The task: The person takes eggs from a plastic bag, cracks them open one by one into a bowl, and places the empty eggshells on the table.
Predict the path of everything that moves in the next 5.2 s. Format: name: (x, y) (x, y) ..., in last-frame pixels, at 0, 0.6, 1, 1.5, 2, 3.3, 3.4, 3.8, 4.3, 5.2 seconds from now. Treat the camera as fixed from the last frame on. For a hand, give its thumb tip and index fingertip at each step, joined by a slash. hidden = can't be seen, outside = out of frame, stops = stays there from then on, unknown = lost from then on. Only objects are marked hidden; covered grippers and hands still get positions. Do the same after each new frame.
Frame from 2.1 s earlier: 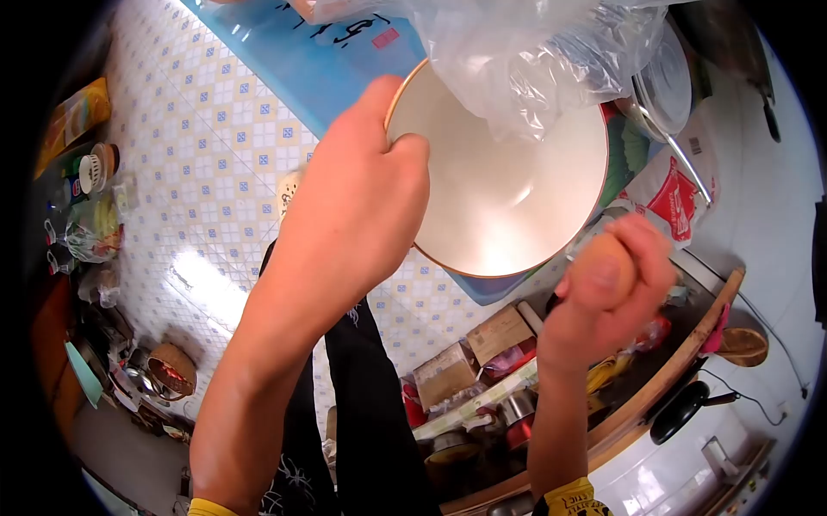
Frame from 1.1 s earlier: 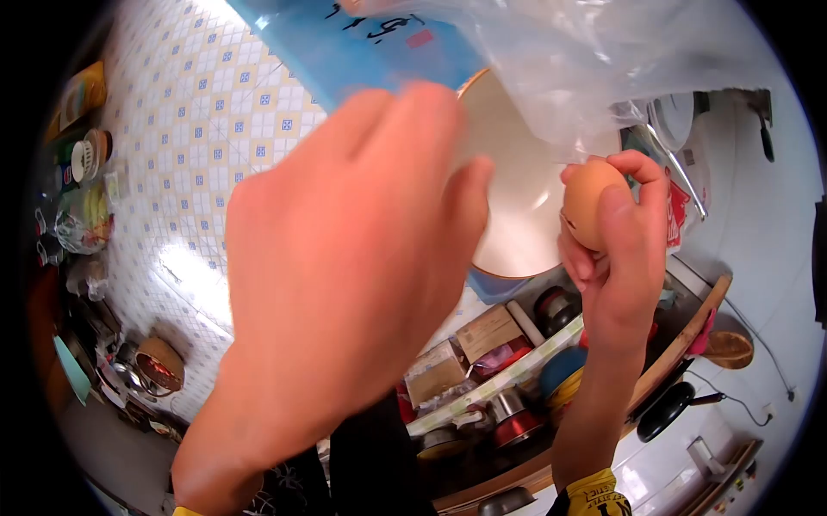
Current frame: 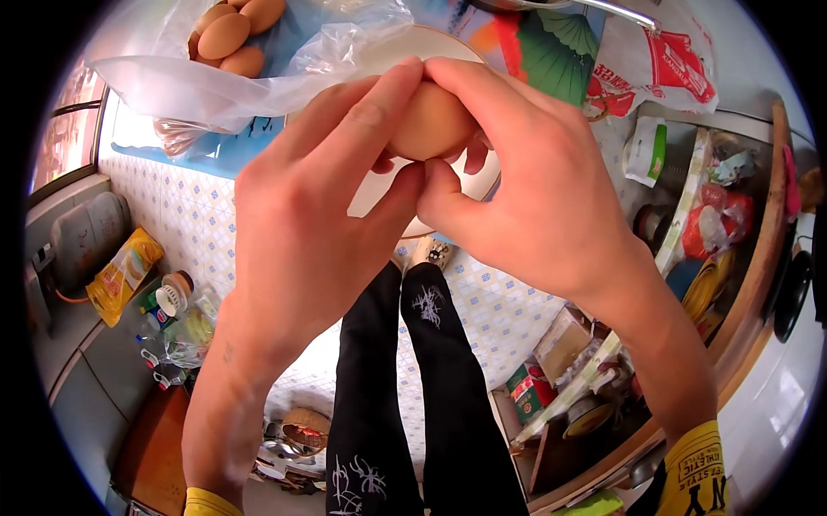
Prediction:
brown egg: (429, 123) (419, 118) (425, 111) (449, 81) (396, 121) (533, 112) (552, 104) (591, 69) (535, 73) (541, 79)
left hand: (398, 166)/(423, 68) (390, 159)/(405, 61) (353, 146)/(416, 57) (272, 153)/(362, 37) (319, 192)/(327, 46) (520, 119)/(492, 87) (542, 107)/(519, 81) (579, 40)/(565, 45) (515, 50)/(494, 57) (344, 170)/(389, 130)
right hand: (436, 164)/(414, 74) (442, 148)/(407, 59) (493, 144)/(434, 62) (545, 141)/(440, 42) (471, 205)/(426, 29) (593, 107)/(547, 66) (603, 105)/(562, 63) (622, 87)/(602, 52) (565, 88)/(549, 71) (579, 39)/(553, 40)

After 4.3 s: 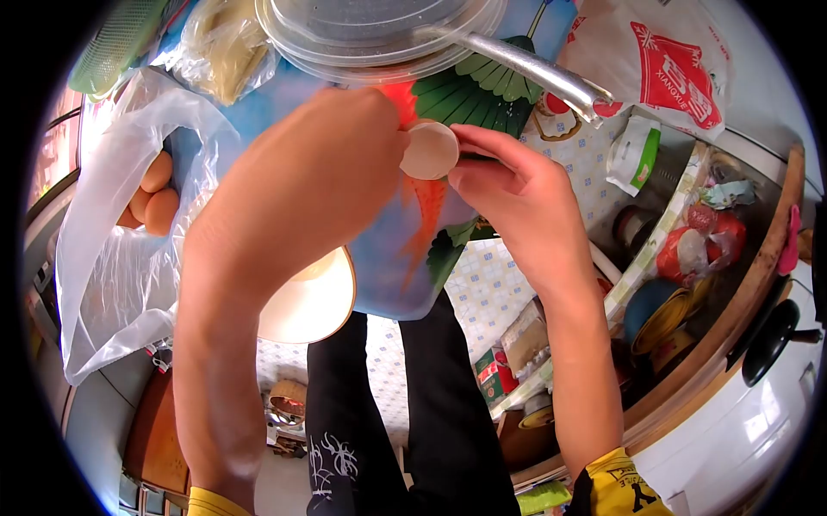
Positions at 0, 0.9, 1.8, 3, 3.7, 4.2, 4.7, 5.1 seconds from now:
brown egg: (428, 150) (420, 176) (420, 176) (420, 176) hidden hidden hidden hidden
brown egg: hidden hidden hidden (344, 347) (330, 334) (290, 320) (267, 320) (267, 319)
left hand: (387, 138)/(369, 143) (214, 370)/(222, 362) (193, 362)/(196, 345) (229, 299)/(233, 263) (232, 298)/(239, 265) (251, 349)/(202, 319) (276, 340)/(239, 289) (276, 323)/(235, 297)
right hand: (462, 173)/(456, 137) (370, 238)/(361, 210) (156, 187)/(151, 171) (333, 337)/(324, 299) (327, 331)/(312, 303) (262, 361)/(288, 241) (286, 351)/(255, 280) (303, 356)/(257, 299)

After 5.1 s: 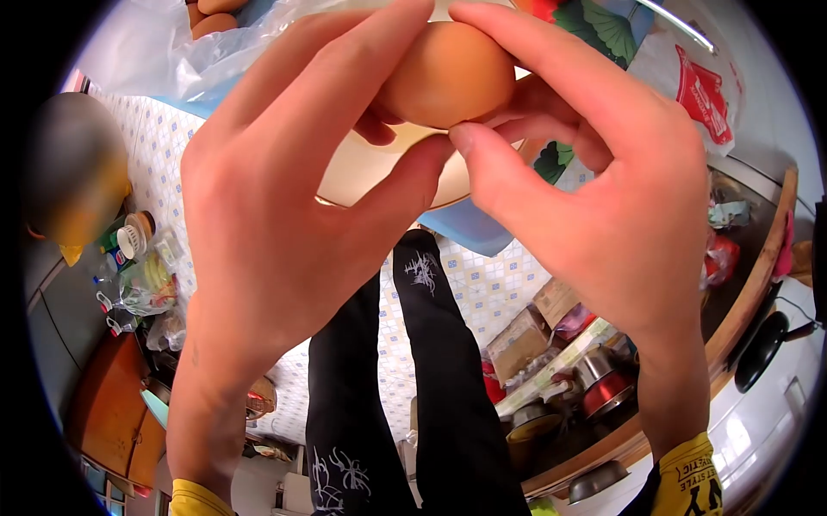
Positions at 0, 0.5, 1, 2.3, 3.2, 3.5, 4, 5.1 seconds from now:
brown egg: (447, 75) (447, 71) (441, 68) (432, 69) (441, 76) (437, 71) (410, 43) (406, 34)
left hand: (394, 137)/(434, 9) (425, 131)/(440, 7) (418, 121)/(437, 3) (415, 121)/(435, 6) (385, 113)/(413, 5) (355, 110)/(415, 5) (262, 94)/outside (157, 135)/outside

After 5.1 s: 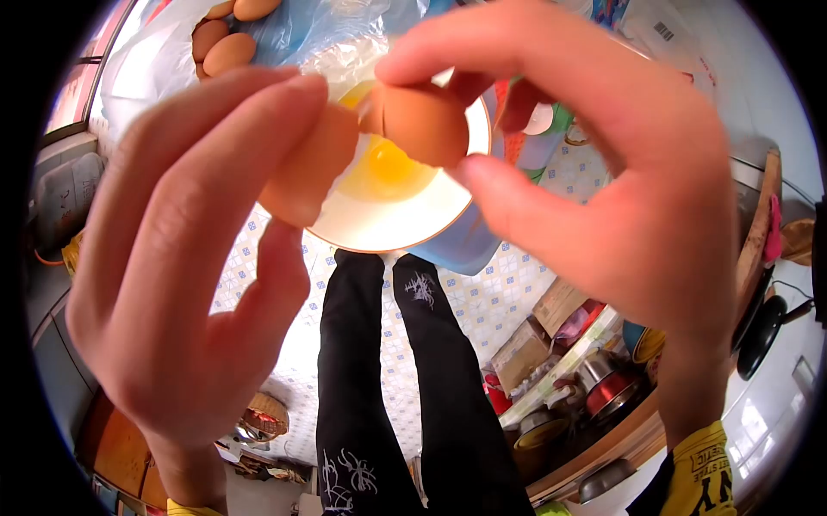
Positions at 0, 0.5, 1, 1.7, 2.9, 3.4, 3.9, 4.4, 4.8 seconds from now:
brown egg: (370, 142) (370, 176) (385, 173) (596, 112) (537, 103) (525, 124) (524, 134) stops
left hand: (212, 211)/(277, 98) (323, 231)/(294, 154) (368, 217)/(342, 164) (572, 201)/(550, 124) (517, 211)/(514, 151) (401, 278)/(420, 259) (358, 272)/(376, 267) (308, 252)/(326, 252) (293, 245)/(306, 238)
right hand: (504, 162)/(424, 83) (439, 220)/(411, 121) (442, 226)/(438, 161) (602, 160)/(600, 132) (556, 146)/(562, 102) (553, 155)/(556, 112) (576, 146)/(569, 132) (262, 91)/(259, 66) (247, 67)/(254, 43)

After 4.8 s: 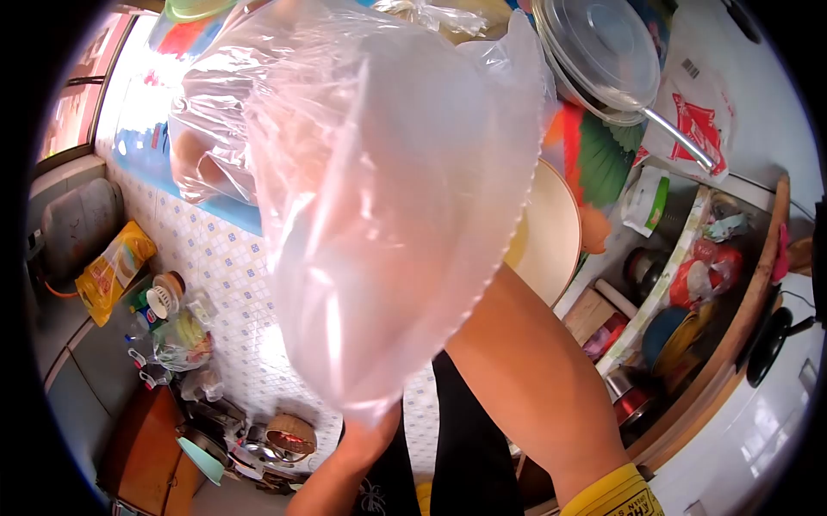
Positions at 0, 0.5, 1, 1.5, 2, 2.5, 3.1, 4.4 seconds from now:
brown egg: hidden (496, 266) (593, 325) (566, 341) (563, 335) (570, 349) (546, 297) (509, 269)
left hand: (382, 329)/(392, 320) (376, 317)/(397, 301) (414, 293)/(409, 257) (410, 295)/(391, 248) (410, 295)/(389, 245) (413, 293)/(397, 246) (459, 348)/(474, 310) (478, 301)/(480, 231)
right hand: (341, 164)/(338, 125) (489, 242)/(444, 184) (631, 277)/(577, 279) (543, 326)/(555, 299) (545, 331)/(565, 290) (566, 346)/(586, 305) (548, 329)/(557, 230) (529, 306)/(523, 231)

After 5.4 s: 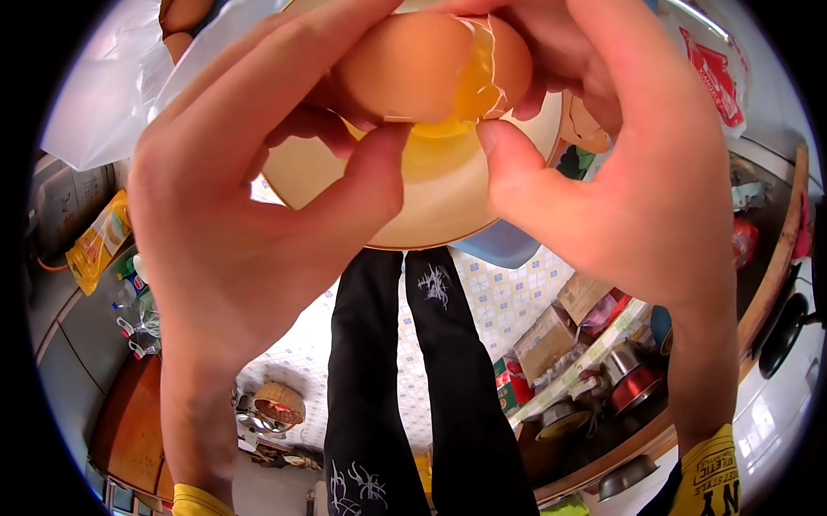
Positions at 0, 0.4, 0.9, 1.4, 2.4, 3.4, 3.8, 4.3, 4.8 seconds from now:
brown egg: (433, 68) (417, 42) (419, 47) outside (360, 46) (284, 168) (575, 177) (430, 232) (418, 165)
left hand: (328, 137)/(373, 14) (266, 132)/outside (213, 154)/outside unknown
right hand: (511, 159)/(476, 19) (554, 171)/(524, 26) (584, 187)/(564, 35) (630, 165)/outside unknown

